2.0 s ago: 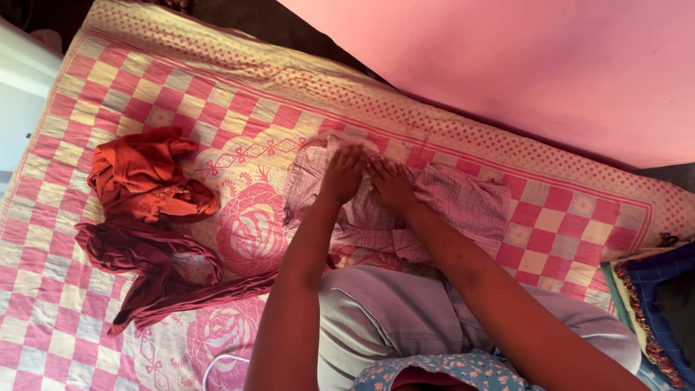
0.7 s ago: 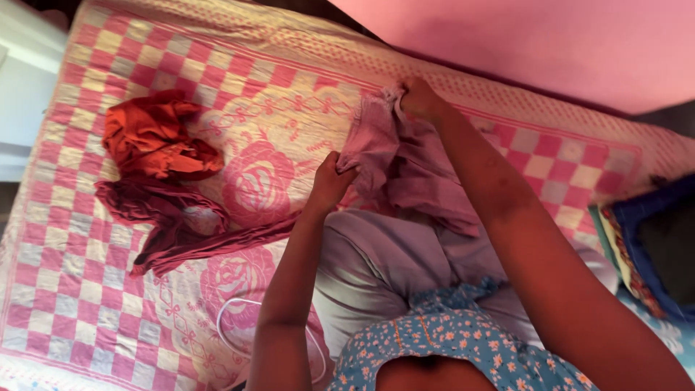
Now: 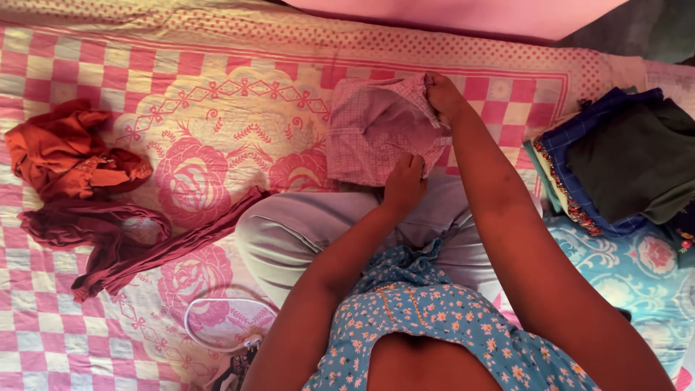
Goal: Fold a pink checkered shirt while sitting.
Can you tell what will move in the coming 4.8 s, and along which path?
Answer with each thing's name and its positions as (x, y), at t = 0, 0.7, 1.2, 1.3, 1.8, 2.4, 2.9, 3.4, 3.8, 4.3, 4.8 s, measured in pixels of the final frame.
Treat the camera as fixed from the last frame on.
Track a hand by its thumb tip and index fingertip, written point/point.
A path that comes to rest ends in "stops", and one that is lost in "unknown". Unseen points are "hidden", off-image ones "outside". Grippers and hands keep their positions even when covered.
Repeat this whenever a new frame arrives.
pink checkered shirt: (382, 130) (382, 128) (388, 124) (388, 124) (382, 119) (391, 124) (401, 88) (385, 124) (383, 119) (374, 130) (375, 113)
left hand: (423, 177)/(420, 166) (388, 137)/(388, 118) (389, 158)/(393, 136) (374, 140)/(375, 119) (350, 134)/(345, 136) (319, 110)/(356, 116) (338, 99)/(334, 84) (340, 154)/(338, 149) (357, 127)/(349, 109) (364, 118)/(363, 103) (375, 116)/(369, 93)
right hand: (420, 91)/(411, 79) (435, 108)/(440, 106) (393, 128)/(395, 109) (396, 132)/(401, 119) (381, 151)/(363, 157) (397, 146)/(394, 145) (436, 100)/(429, 97) (412, 139)/(412, 129) (414, 109)/(427, 88) (386, 115)/(388, 103) (383, 111)/(393, 87)

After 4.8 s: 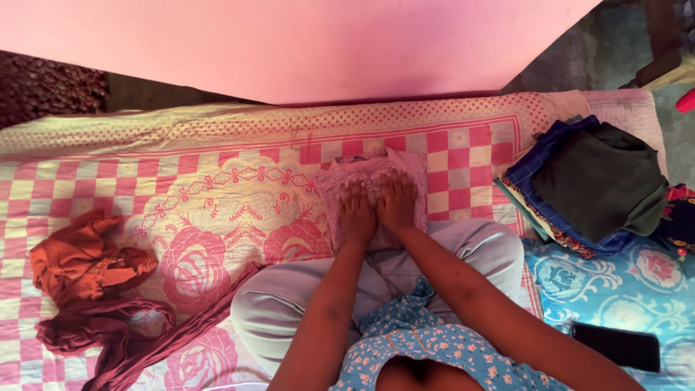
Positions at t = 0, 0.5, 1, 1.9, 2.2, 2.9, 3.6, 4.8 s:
pink checkered shirt: (372, 199) (369, 200) (372, 206) (366, 193) (364, 194) (368, 199) (400, 186) (527, 185)
left hand: (373, 201)/(363, 183) (368, 212)/(359, 192) (340, 198)/(324, 189) (340, 199)/(320, 210) (339, 205)/(337, 207) (338, 213)/(326, 188) (358, 209)/(346, 171) (483, 187)/(482, 151)
right hand: (379, 196)/(383, 174) (367, 207)/(369, 185) (356, 209)/(356, 186) (389, 189)/(418, 184) (389, 191)/(387, 193) (397, 197)/(393, 197) (448, 191)/(444, 178) (565, 220)/(563, 201)

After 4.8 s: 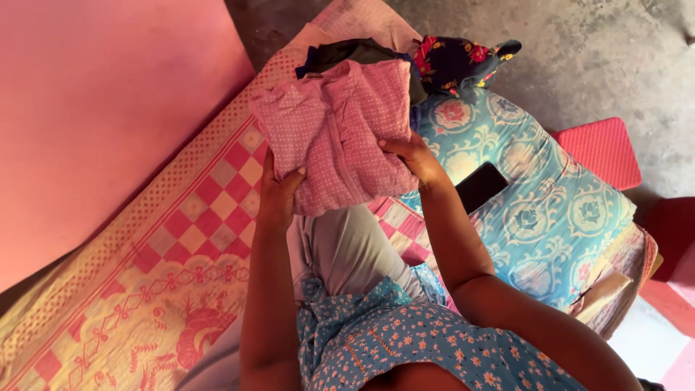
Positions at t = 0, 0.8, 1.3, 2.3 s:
pink checkered shirt: (339, 136) (387, 97) (388, 100) (386, 105)
left hand: (302, 171)/(281, 137) (340, 119)/(322, 97) (388, 125)/(375, 94) (359, 169)/(339, 138)
right hand: (383, 144)/(376, 124) (424, 113)/(440, 90) (384, 102)/(400, 72) (380, 108)/(398, 75)

